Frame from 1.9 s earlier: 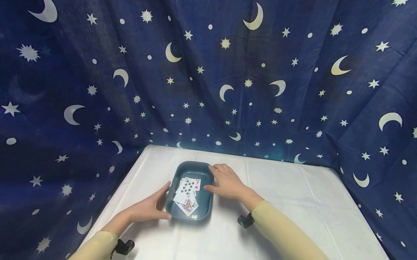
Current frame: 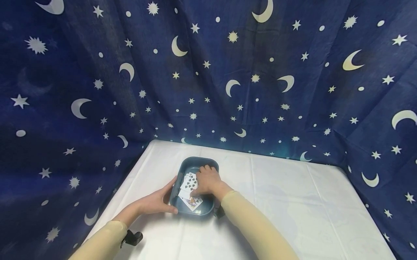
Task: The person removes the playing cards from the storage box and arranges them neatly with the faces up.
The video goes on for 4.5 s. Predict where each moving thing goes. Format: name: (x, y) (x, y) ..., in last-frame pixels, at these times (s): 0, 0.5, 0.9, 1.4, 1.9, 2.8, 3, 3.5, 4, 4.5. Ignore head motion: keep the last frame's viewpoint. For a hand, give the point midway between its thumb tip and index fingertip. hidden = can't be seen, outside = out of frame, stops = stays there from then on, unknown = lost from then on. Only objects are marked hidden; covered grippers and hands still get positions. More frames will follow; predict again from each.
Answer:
ten of spades playing card: (190, 183) (191, 181) (204, 171) (234, 163) (243, 173) (242, 180) stops
right hand: (195, 186) (195, 183) (208, 172) (240, 162) (248, 174) (246, 182) stops

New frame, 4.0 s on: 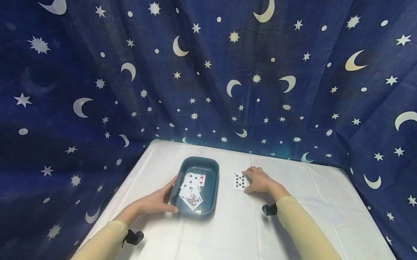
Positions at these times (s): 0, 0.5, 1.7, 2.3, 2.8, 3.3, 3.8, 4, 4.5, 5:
five of spades playing card: (190, 183) (190, 183) (190, 183) (190, 183) (190, 182) (189, 182) (189, 181) (189, 182) (189, 182) (200, 173)
right hand: (245, 183) (245, 183) (212, 169) (196, 183) (194, 185) (194, 185) (195, 185) (195, 185) (195, 185) (204, 174)

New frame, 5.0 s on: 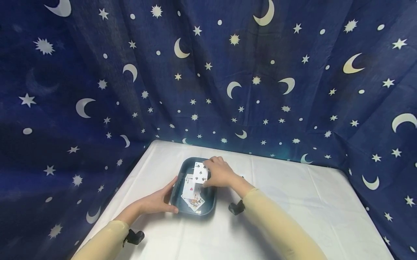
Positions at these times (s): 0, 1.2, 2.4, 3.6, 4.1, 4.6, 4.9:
five of spades playing card: (201, 173) (256, 180) (259, 185) stops
right hand: (204, 175) (262, 182) (264, 188) (263, 187) (263, 185) (244, 172) (218, 175)

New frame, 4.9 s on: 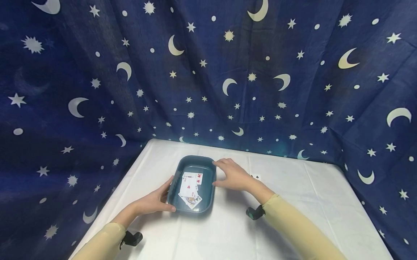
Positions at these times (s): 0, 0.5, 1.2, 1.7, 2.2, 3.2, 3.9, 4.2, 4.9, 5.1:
ace of hearts playing card: (188, 186) (188, 186) (187, 186) (187, 185) (202, 170) (276, 185) stops
right hand: (214, 173) (197, 184) (193, 190) (193, 190) (208, 172) (281, 187) stops

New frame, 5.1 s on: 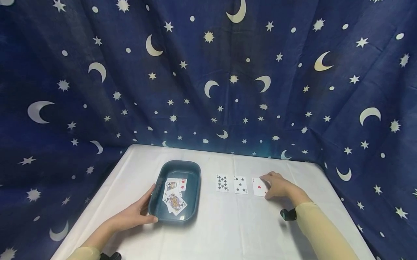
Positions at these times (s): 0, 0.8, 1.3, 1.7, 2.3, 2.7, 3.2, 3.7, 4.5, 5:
queen of clubs playing card: (175, 201) (175, 201) (175, 201) (175, 201) (175, 201) (175, 201) (174, 202) (173, 201) (170, 195) (206, 174)
right hand: (265, 189) (265, 190) (265, 190) (265, 190) (224, 169) (181, 197) (178, 203) (177, 203) (176, 196) (212, 175)

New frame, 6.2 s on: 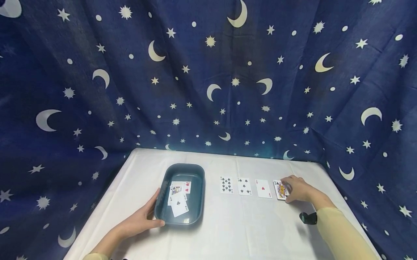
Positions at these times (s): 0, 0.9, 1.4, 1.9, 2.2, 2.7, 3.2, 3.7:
right hand: (286, 193) (287, 193) (287, 194) (287, 193) (284, 189) (230, 174) (185, 203) (182, 206)

